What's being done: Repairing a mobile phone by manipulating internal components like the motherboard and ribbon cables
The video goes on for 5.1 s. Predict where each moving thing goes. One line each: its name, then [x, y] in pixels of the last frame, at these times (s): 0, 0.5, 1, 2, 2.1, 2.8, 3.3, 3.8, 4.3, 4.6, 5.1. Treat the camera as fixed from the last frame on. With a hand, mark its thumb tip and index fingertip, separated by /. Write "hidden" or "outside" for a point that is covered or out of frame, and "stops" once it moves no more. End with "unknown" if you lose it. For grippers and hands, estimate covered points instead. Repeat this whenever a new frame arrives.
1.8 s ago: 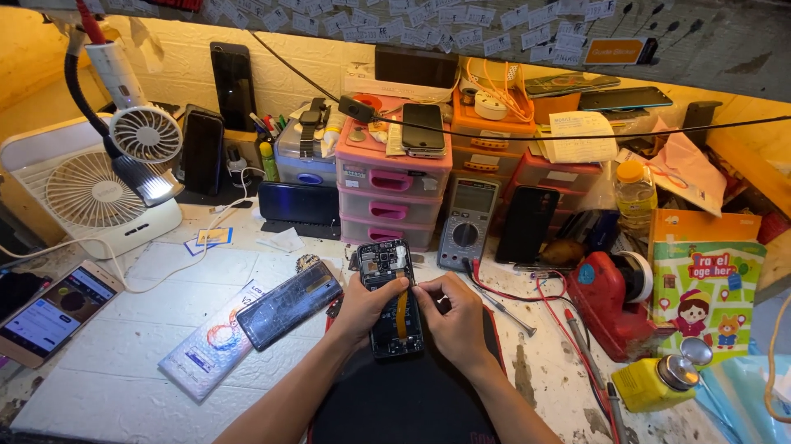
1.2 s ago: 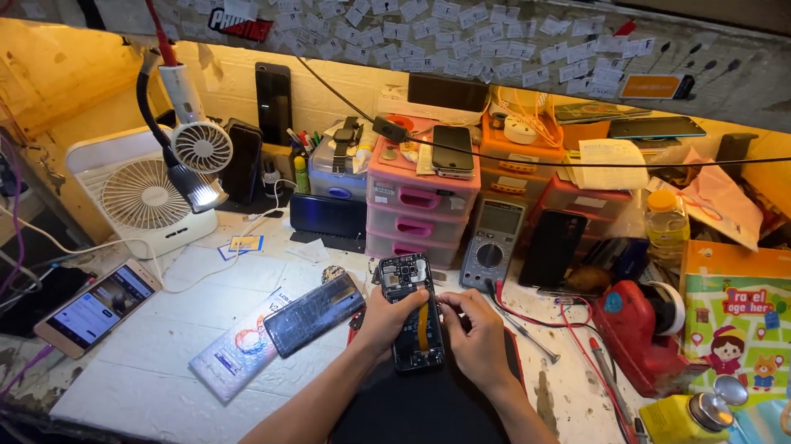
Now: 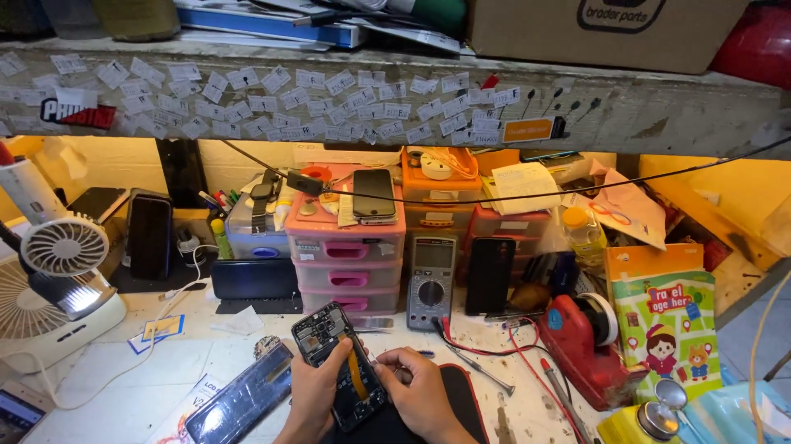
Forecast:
opened phone with orange ribbon cable: [340, 366] [326, 357] [318, 343] [325, 300] [322, 301] [389, 376] [400, 388] stops
thin metal tweezers: [395, 370] [391, 373] [393, 365] [385, 366] [381, 362] [443, 339] [452, 337] stops
left hand: [347, 338]/[346, 338] [332, 327]/[330, 332] [325, 321]/[308, 330] [327, 281]/[306, 292] [321, 277]/[306, 277] [406, 366]/[404, 339] [423, 378]/[416, 361] [419, 357]/[415, 357] [422, 360]/[411, 376] [420, 357]/[411, 370] [423, 354]/[411, 381]
right hand: [376, 368]/[374, 367] [376, 369]/[372, 367] [375, 359]/[372, 368] [375, 365]/[365, 376] [381, 367]/[371, 380] [430, 339]/[419, 332] [429, 334]/[425, 330] [428, 336]/[422, 333] [429, 334]/[426, 336] [431, 335]/[425, 331] [425, 339]/[420, 328]

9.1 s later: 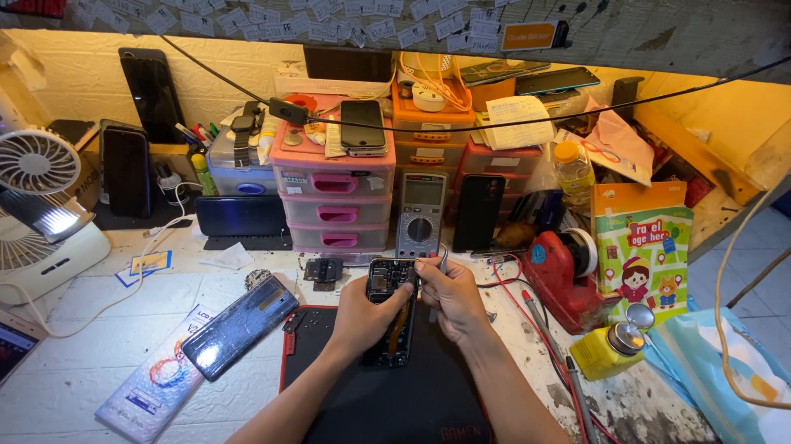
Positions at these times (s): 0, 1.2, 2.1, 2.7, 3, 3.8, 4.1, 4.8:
opened phone with orange ribbon cable: [388, 312] [384, 312] [384, 305] [380, 300] [378, 297] [340, 262] [342, 262] [349, 273]
thin metal tweezers: [442, 263] [409, 275] [434, 261] [439, 260] [430, 268] [404, 282] [403, 288] [409, 287]
left hand: [407, 277]/[396, 302] [402, 281]/[390, 302] [401, 268]/[395, 281] [392, 263]/[387, 274] [386, 260]/[385, 271] [343, 249]/[333, 236] [347, 249]/[336, 237] [367, 254]/[359, 254]
right hand: [416, 267]/[413, 261] [411, 265]/[414, 264] [439, 265]/[433, 280] [433, 254]/[416, 257] [411, 256]/[410, 279] [396, 280]/[381, 278] [390, 284]/[379, 275] [388, 283]/[387, 282]

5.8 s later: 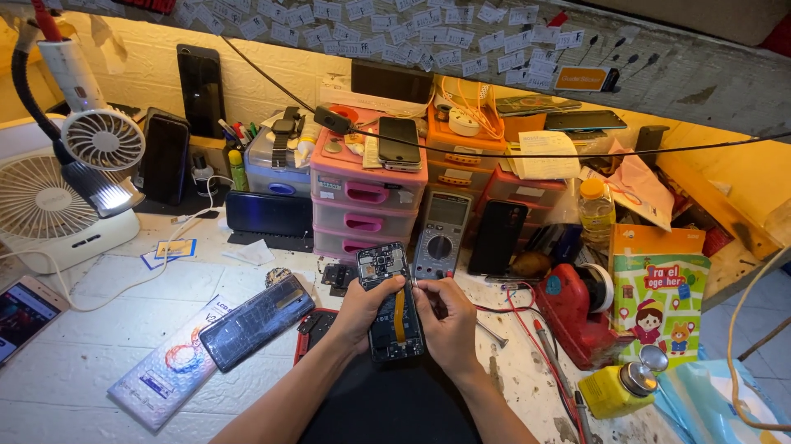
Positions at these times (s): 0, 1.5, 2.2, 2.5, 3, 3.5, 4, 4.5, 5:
opened phone with orange ribbon cable: [391, 302] [384, 328] [390, 341] [392, 336] [391, 332] stops
left hand: [402, 278]/[400, 279] [413, 319]/[409, 308] [418, 342]/[408, 335] [422, 330]/[411, 328] [425, 325]/[408, 324] [425, 325]/[410, 324] [423, 326]/[409, 324] [417, 325]/[408, 321] [417, 327]/[401, 326]
right hand: [415, 292]/[413, 288] [431, 284]/[428, 280] [423, 292]/[422, 289] [426, 286]/[424, 286] [416, 293]/[413, 295] [425, 287]/[424, 288] [422, 286]/[422, 287] [420, 293]/[417, 289] [420, 292]/[418, 288]

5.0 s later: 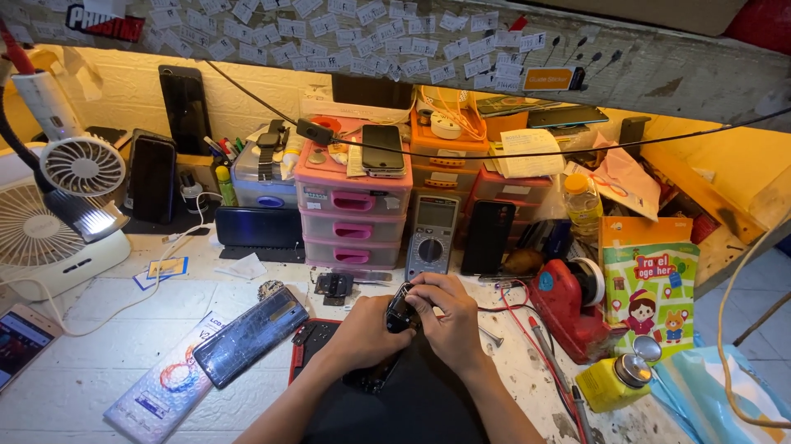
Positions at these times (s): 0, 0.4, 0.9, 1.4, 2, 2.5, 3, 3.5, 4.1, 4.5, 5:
opened phone with orange ribbon cable: [387, 337] [387, 338] [387, 337] [387, 336] [392, 303] [394, 302] [401, 302] [394, 300] [392, 320] [400, 334] [399, 334]
thin metal tweezers: [429, 305] [431, 305] [432, 305] [441, 295] [418, 305] [420, 307] [430, 305] [437, 299] [445, 285] hidden hidden
left hand: [410, 331]/[394, 332] [409, 334]/[398, 332] [410, 334]/[396, 331] [411, 334]/[405, 325] [399, 294]/[391, 285] [400, 294]/[390, 289] [401, 294]/[395, 299] [394, 299]/[388, 291] [405, 291]/[400, 300] [394, 280]/[407, 302] [398, 282]/[411, 306]
right hand: [410, 297]/[408, 293] [410, 297]/[409, 295] [412, 295]/[411, 293] [422, 286]/[421, 286] [403, 293]/[400, 284] [402, 293]/[399, 287] [412, 292]/[408, 294] [419, 292]/[415, 293] [446, 283]/[438, 287] [444, 276]/[439, 301] [409, 297]/[406, 285]

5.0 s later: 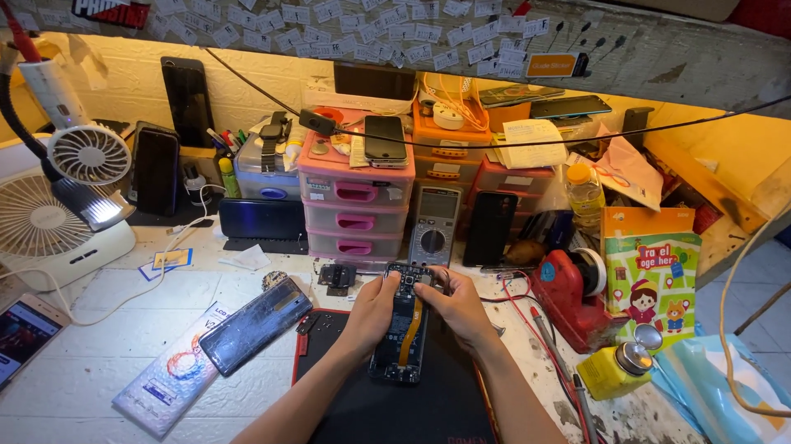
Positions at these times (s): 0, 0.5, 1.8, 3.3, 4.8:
left hand: [401, 271]/[415, 295] [396, 276]/[410, 272] [398, 276]/[413, 279] [414, 289]/[415, 288] [406, 288]/[401, 291]
right hand: [413, 286]/[409, 274] [416, 288]/[414, 264] [414, 288]/[412, 274] [414, 289]/[418, 286] [410, 293]/[398, 286]

